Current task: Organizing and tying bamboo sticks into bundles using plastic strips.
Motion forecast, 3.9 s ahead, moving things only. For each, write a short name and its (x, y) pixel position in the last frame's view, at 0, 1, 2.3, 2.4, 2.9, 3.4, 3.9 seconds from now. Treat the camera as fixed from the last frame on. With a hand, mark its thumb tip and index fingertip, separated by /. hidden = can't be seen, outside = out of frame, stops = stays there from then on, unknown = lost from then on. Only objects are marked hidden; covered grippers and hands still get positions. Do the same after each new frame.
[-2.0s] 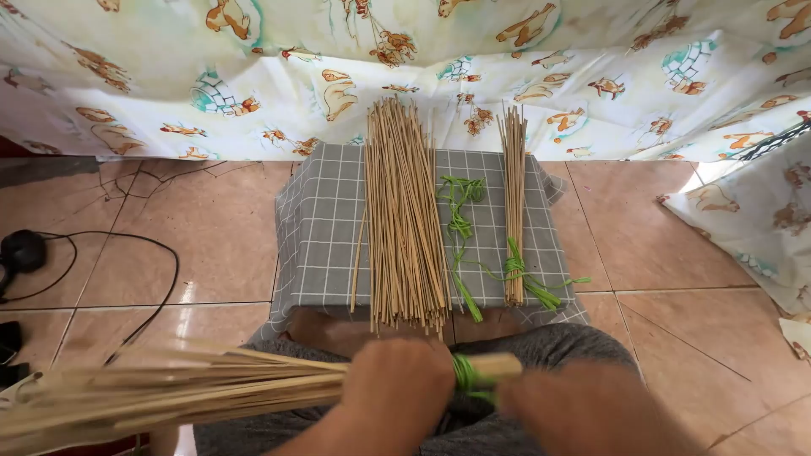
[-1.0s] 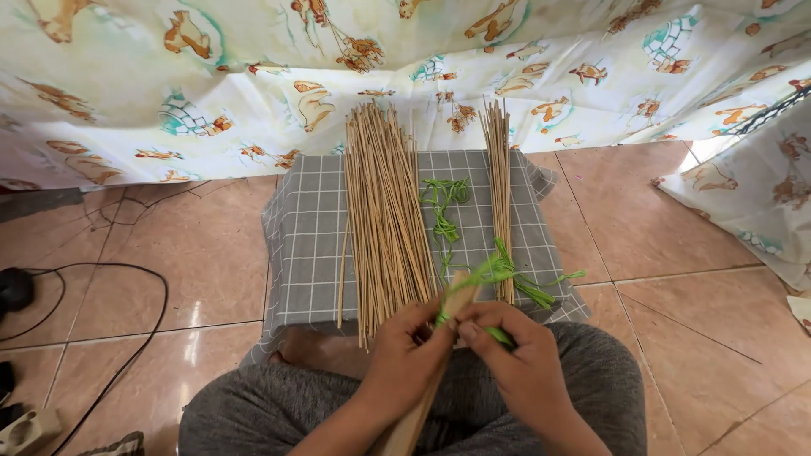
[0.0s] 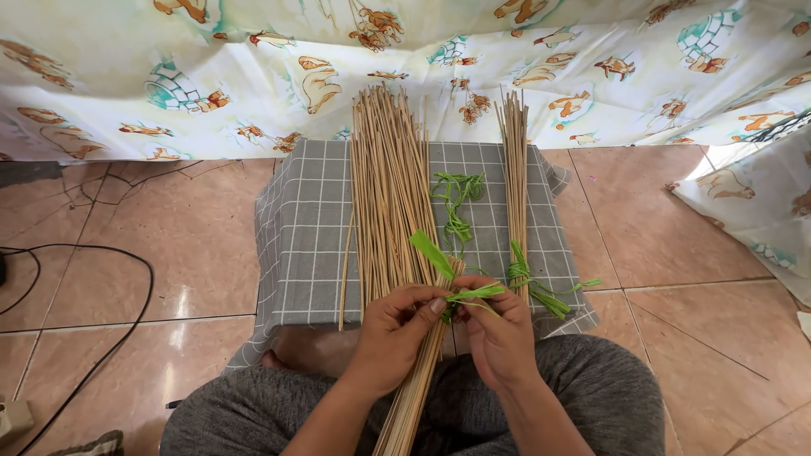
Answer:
green plastic strip: (450, 300) (446, 302) (434, 306) (437, 319) (435, 315) (434, 319) (427, 314)
left hand: (440, 308)/(449, 300) (443, 306)/(436, 295) (441, 316)/(441, 323) (426, 308)/(433, 300) (432, 309)/(439, 300) (415, 293)/(427, 295) (403, 288)/(413, 292)
right hand: (465, 300)/(461, 280) (451, 310)/(445, 292) (454, 307)/(458, 255) (468, 323)/(475, 269) (445, 323)/(449, 314) (469, 324)/(470, 345) (443, 367)/(423, 349)

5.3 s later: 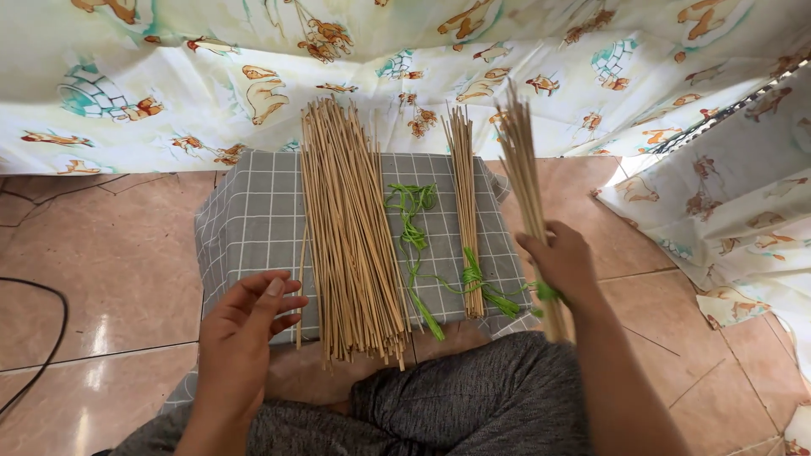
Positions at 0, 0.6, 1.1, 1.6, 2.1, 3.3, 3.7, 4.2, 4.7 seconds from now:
bundle of bamboo sticks: (532, 215) (484, 214) (490, 207) stops
green plastic strip: (547, 291) (505, 297) (519, 303) hidden hidden (542, 309) stops
left hand: (275, 289)/(286, 278) (300, 296)/(306, 283) (318, 299)/(317, 286) (317, 298)/(317, 284) (323, 297)/(324, 284) (345, 253)/(313, 261) (331, 249)/(318, 265) (333, 260)/(318, 260) (328, 259)/(316, 250)
right hand: (521, 238)/(533, 234) (456, 245)/(486, 217) (488, 243)/(492, 213) (495, 300)/(486, 297) (483, 282)/(478, 263) (456, 246)/(464, 230) (464, 246)/(474, 227) (457, 252)/(468, 230) (451, 256)/(460, 232)

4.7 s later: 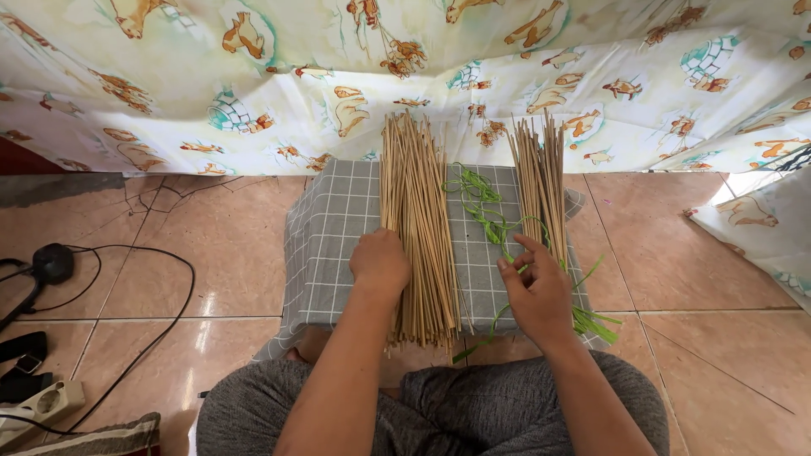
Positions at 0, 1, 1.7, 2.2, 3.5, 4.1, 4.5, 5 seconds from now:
bundle of bamboo sticks: (392, 222) (394, 217) (384, 220) (383, 232) (326, 251) (607, 159) (490, 119) (442, 122)
left hand: (391, 256)/(381, 248) (392, 253)/(379, 238) (377, 246)/(369, 242) (394, 249)/(383, 249) (343, 286)/(350, 272) (484, 342)/(489, 328) (416, 266)/(421, 259) (383, 263)/(383, 265)
right hand: (504, 261)/(516, 240) (502, 267)/(514, 239) (498, 270)/(511, 245) (450, 289)/(454, 258) (404, 306)/(401, 264) (477, 260)/(479, 233) (363, 232)/(380, 211) (347, 244)/(358, 230)

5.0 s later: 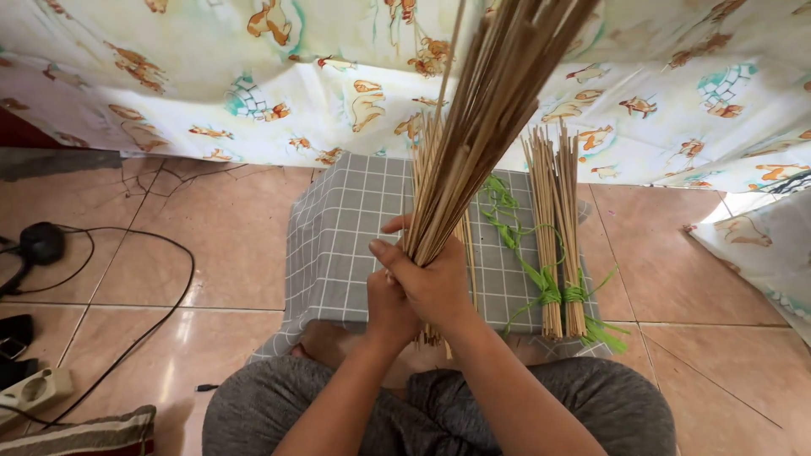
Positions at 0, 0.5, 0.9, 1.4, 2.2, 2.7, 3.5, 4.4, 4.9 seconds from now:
bundle of bamboo sticks: (482, 127) (462, 133) (523, 152) (386, 168) (339, 181) (544, 155) (479, 163) (540, 164) (386, 182)
left hand: (407, 264)/(406, 266) (435, 268)/(425, 279) (466, 296)/(463, 304) (443, 259)/(459, 277) (453, 266)/(459, 292) (430, 270)/(409, 298) (417, 257)/(409, 262) (466, 293)/(451, 311) (435, 253)/(432, 297)
right hand: (379, 244)/(390, 230) (388, 232)/(392, 227) (425, 224)/(428, 215) (519, 279)/(515, 236) (562, 322)/(483, 281) (386, 248)/(394, 213) (371, 245)/(387, 232) (435, 224)/(436, 215) (524, 324)/(508, 310)

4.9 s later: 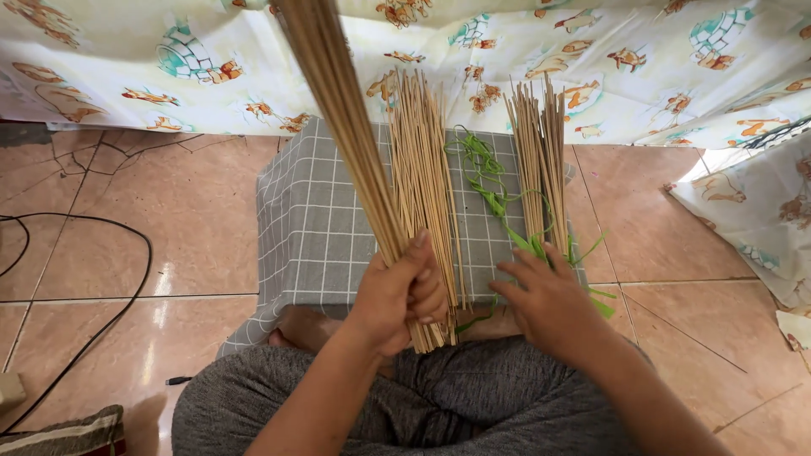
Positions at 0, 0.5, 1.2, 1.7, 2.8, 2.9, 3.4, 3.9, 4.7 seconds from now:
bundle of bamboo sticks: (357, 152) (324, 159) (325, 155) (360, 138) (375, 170) (368, 172) (376, 173) (313, 175) (298, 188)
green plastic strip: (479, 319) (518, 329) (526, 335) (523, 269) (464, 281) (463, 283) (457, 278) (444, 252) (447, 260)
left hand: (418, 231)/(417, 279) (393, 233)/(397, 280) (398, 232)/(396, 276) (432, 247)/(436, 290) (450, 261)/(463, 257) (446, 257)/(461, 259) (438, 247)/(455, 253) (432, 234)/(444, 273) (439, 310)/(332, 248)
right hand: (513, 296)/(496, 283) (531, 309)/(527, 299) (545, 325)/(533, 314) (596, 270)/(583, 253) (501, 324)/(496, 311) (504, 324)/(497, 309) (462, 270)/(469, 235) (430, 332)/(429, 309) (446, 317)/(464, 322)

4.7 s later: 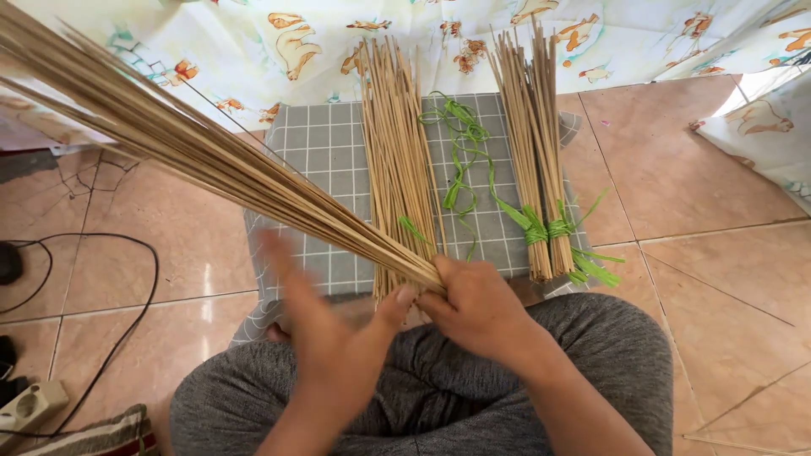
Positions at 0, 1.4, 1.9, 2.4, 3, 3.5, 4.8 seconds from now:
bundle of bamboo sticks: (241, 177) (313, 311) (312, 314) (297, 305) (292, 322) (261, 331) (249, 344)
green plastic strip: (418, 237) (460, 238) (424, 286) (423, 279) (450, 328) (421, 280) (430, 336)
left hand: (401, 296)/(276, 241) (448, 315)/(396, 296) (442, 310)/(426, 232) (412, 279)/(430, 236) (441, 341)/(419, 308) (387, 277)/(380, 271) (414, 315)/(404, 295)
right hand: (422, 297)/(442, 300) (460, 274)/(444, 276) (439, 290)/(427, 265) (451, 296)/(445, 274) (468, 269)/(453, 257) (433, 389)/(426, 373) (496, 290)/(475, 274)

